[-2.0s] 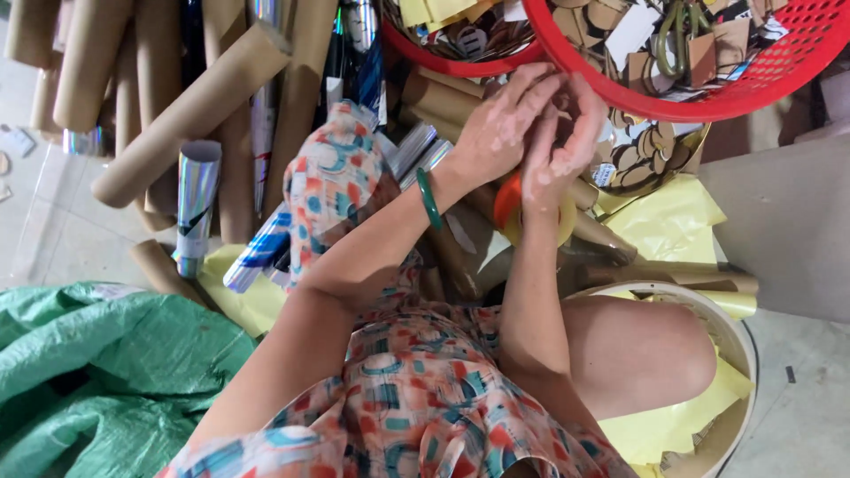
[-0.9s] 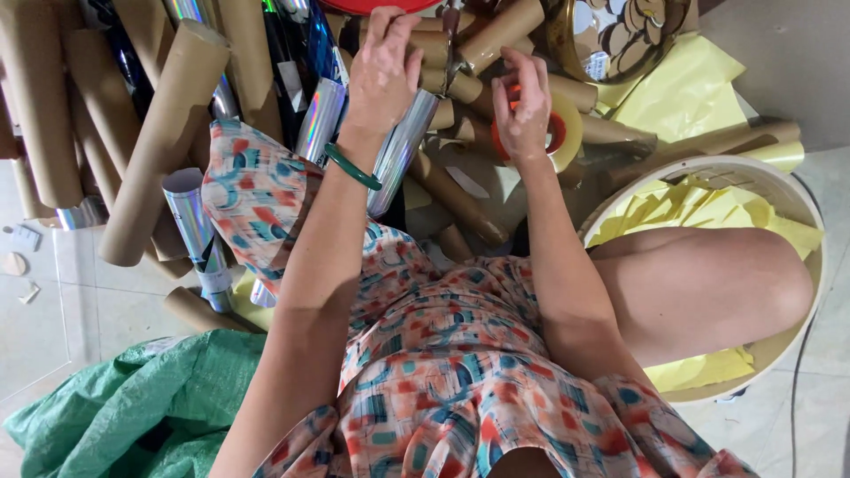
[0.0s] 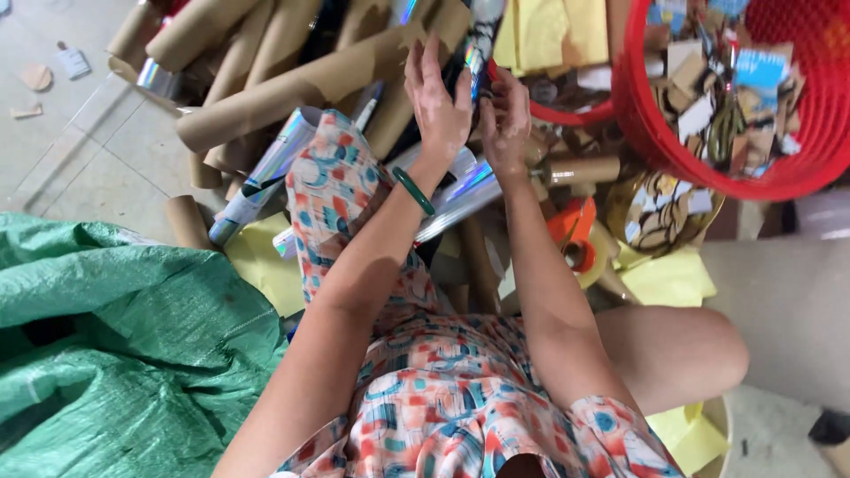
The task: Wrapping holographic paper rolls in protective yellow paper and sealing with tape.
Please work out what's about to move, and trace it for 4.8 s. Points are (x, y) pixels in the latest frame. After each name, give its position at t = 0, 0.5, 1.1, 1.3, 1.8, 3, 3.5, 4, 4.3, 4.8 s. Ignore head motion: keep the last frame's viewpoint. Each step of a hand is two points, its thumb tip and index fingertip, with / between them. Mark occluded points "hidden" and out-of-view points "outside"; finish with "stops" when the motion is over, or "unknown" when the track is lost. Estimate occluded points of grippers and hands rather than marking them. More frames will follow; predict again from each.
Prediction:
long brown cardboard tube: (319, 77) (281, 103) (341, 53) (424, 37) (417, 124) (242, 217) (234, 204) (238, 198) (255, 197) (469, 146)
holographic roll with blue print: (263, 175) (263, 175) (263, 175) (263, 175) (263, 175) (263, 175) (233, 147) (236, 141) (263, 139) (644, 193)
white shipping label: (240, 208) (240, 208) (240, 208) (240, 208) (240, 208) (240, 208) (165, 183) (157, 185) (159, 192) hidden
left hand: (466, 73)/(433, 35) (469, 64)/(419, 40) (490, 49)/(455, 22) (523, 58)/(497, 51) (574, 95)/(557, 78) (297, 199)/(322, 184) (289, 188)/(319, 176) (278, 185)/(311, 170) (301, 184)/(328, 169) (526, 162)/(536, 148)
right hand: (486, 101)/(500, 69) (456, 63)/(467, 42) (536, 38)/(528, 34) (613, 50)/(602, 36) (698, 80)/(680, 54) (358, 94)/(358, 78) (350, 89)/(346, 77) (359, 78)/(357, 74) (432, 69)/(432, 66) (707, 260)/(713, 248)

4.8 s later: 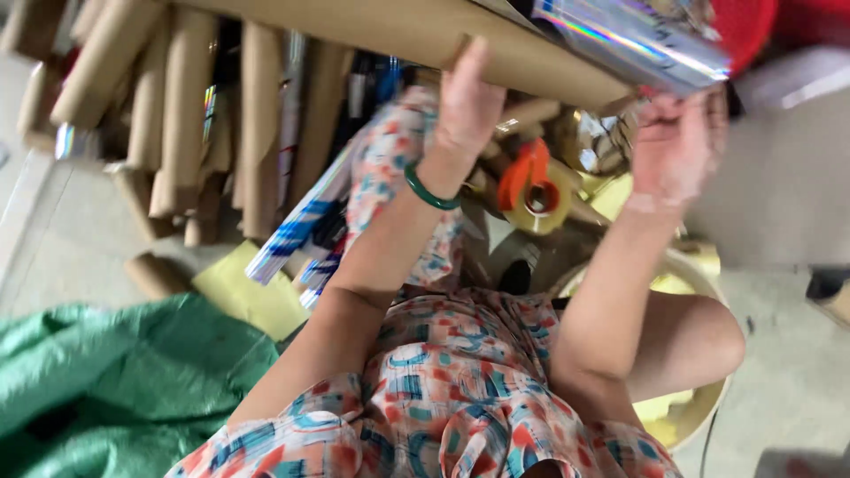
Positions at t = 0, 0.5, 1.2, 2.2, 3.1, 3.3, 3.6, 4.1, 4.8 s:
long brown cardboard tube: (405, 27) (726, 38) (603, 46) (671, 129) stops
holographic roll with blue print: (618, 29) (671, 63) (604, 70) (713, 146) (713, 159) (689, 153) (669, 128) (655, 104) (708, 80)
white shipping label: hidden hidden (573, 46) (618, 163) (610, 174) (598, 164) (561, 151) (568, 141) (575, 137)
left hand: (479, 48)/(487, 29) (559, 48)/(557, 30) (530, 94)/(510, 55) (558, 188)/(563, 177) (553, 187)/(558, 188) (545, 185)/(545, 180) (549, 173)/(540, 136) (540, 147)/(528, 116) (574, 148)/(565, 124)
right hand: (702, 94)/(706, 79) (630, 152)/(646, 134) (525, 169)/(524, 161) (672, 135)/(648, 129) (660, 154)/(646, 141) (649, 154)/(632, 144) (577, 148)/(571, 144) (583, 142)/(583, 146) (602, 135)/(588, 124)

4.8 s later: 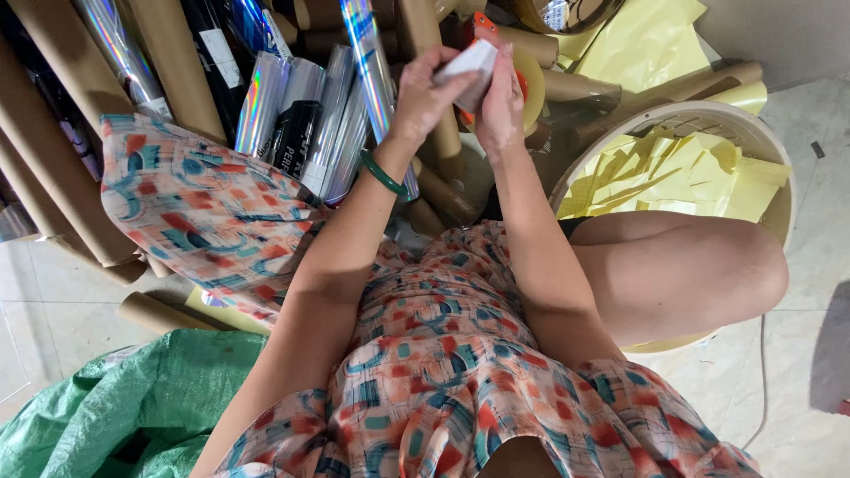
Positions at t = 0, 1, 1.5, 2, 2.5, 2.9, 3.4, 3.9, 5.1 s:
white shipping label: (469, 69) (443, 56) (462, 67) (479, 50) (475, 62) (500, 56) (483, 64) (468, 71) (466, 79)
white label backing paper: hidden hidden hidden hidden hidden (463, 55) (476, 30) hidden (499, 15)
left hand: (477, 80)/(460, 53) (437, 42)/(430, 28) (457, 39)/(438, 4) (473, 69)/(474, 60) (469, 62)/(467, 60) (412, 23)/(417, 19) (447, 39)/(449, 33) (414, 46)/(421, 39) (443, 88)/(430, 60)
right hand: (505, 50)/(491, 37) (489, 66)/(486, 69) (494, 64)/(496, 68) (487, 67)/(488, 72) (487, 64)/(490, 68) (554, 53)/(550, 55) (523, 53)/(527, 41) (501, 69)/(501, 63) (489, 72)/(490, 57)

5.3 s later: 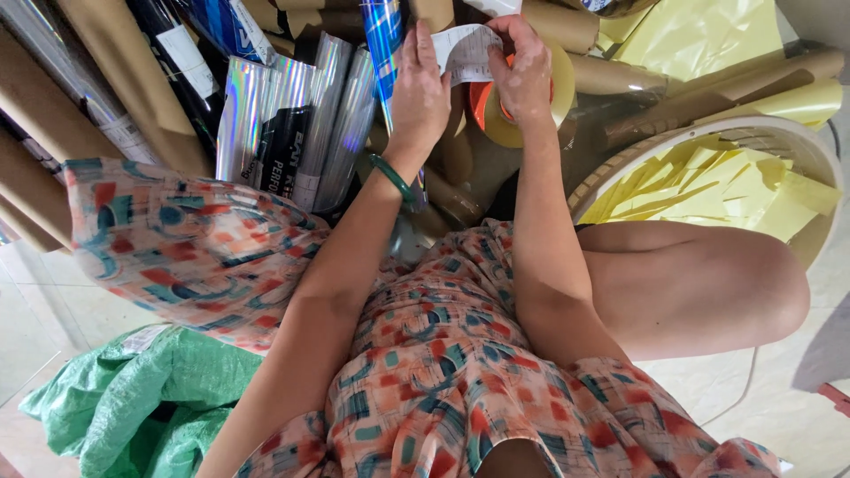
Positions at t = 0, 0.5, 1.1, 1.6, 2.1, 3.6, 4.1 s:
long brown cardboard tube: (454, 106) (437, 93) (463, 121) (461, 122) (478, 103) (476, 66) (415, 67)
holographic roll with blue print: (385, 60) (385, 60) (385, 60) (385, 60) (385, 60) (406, 87) (454, 121)
white shipping label: (466, 53) (462, 57) (466, 75) (462, 75) (496, 80) (469, 97) (403, 66)
left hand: (448, 69)/(416, 21) (444, 61)/(395, 8) (449, 76)/(451, 48) (439, 57)/(451, 45) (470, 70)/(471, 49) (424, 95)/(393, 56) (451, 100)/(456, 76)
right hand: (492, 47)/(492, 28) (488, 47)/(491, 29) (486, 51)/(490, 40) (470, 55)/(482, 40) (486, 47)/(489, 40) (477, 44)/(499, 28) (470, 46)/(456, 31)

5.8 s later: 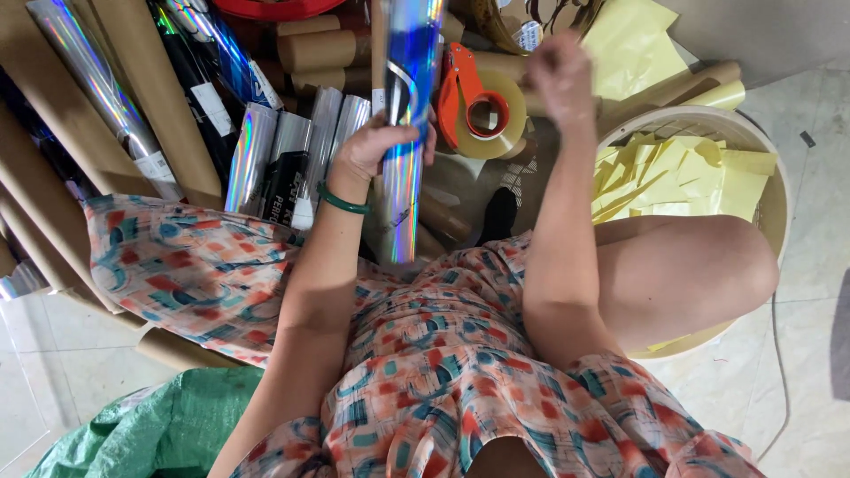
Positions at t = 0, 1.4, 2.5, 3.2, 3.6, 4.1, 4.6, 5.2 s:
holographic roll with blue print: (408, 106) (416, 11) (370, 24) (485, 88) (474, 96) (489, 109) (491, 106) (514, 101)
left hand: (418, 136)/(432, 121) outside outside (482, 133)/(474, 91) (475, 139)/(459, 100) (479, 149)/(468, 106) (470, 129)/(472, 95) (481, 137)/(482, 108)
right hand: (540, 60)/(538, 59) (521, 83)/(490, 78) (433, 169)/(437, 133) (475, 61)/(496, 27) (485, 52)/(494, 27) (537, 23)/(539, 10) (515, 38)/(523, 7) (569, 23)/(569, 6)

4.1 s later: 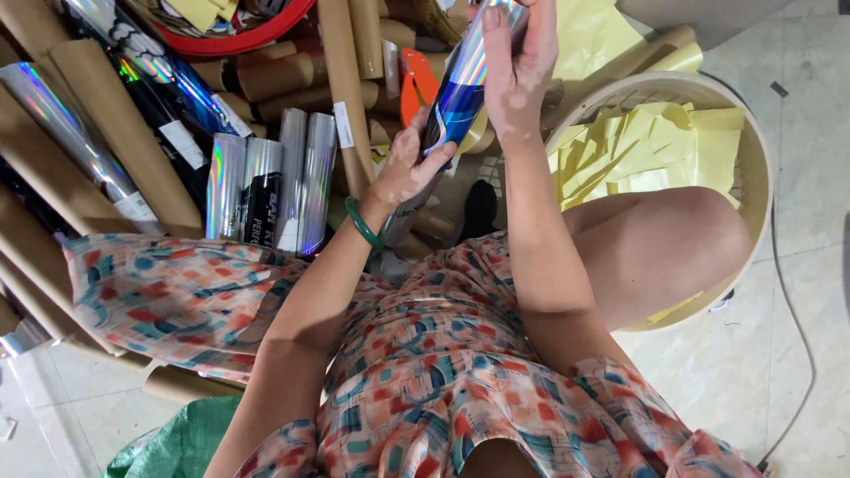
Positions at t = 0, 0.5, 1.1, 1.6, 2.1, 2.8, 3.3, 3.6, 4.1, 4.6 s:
holographic roll with blue print: (456, 106) (459, 103) (483, 94) (493, 85) (482, 80) (489, 115) (490, 118) (497, 134) (512, 150) (510, 152)
left hand: (454, 146)/(440, 103) (442, 127)/(443, 92) (455, 134)/(455, 103) (465, 124)/(465, 95) (458, 114)/(460, 90) (468, 136)/(471, 112) (471, 135)/(475, 115) (478, 148)/(486, 128) (498, 158)/(499, 136) (498, 158)/(501, 141)
right hand: (490, 13)/outside (471, 31)/outside (527, 8)/outside outside outside (581, 45)/(571, 23) (578, 125)/(588, 122) (572, 136)/(599, 141) (540, 143)/(557, 142) (524, 155)/(546, 136)

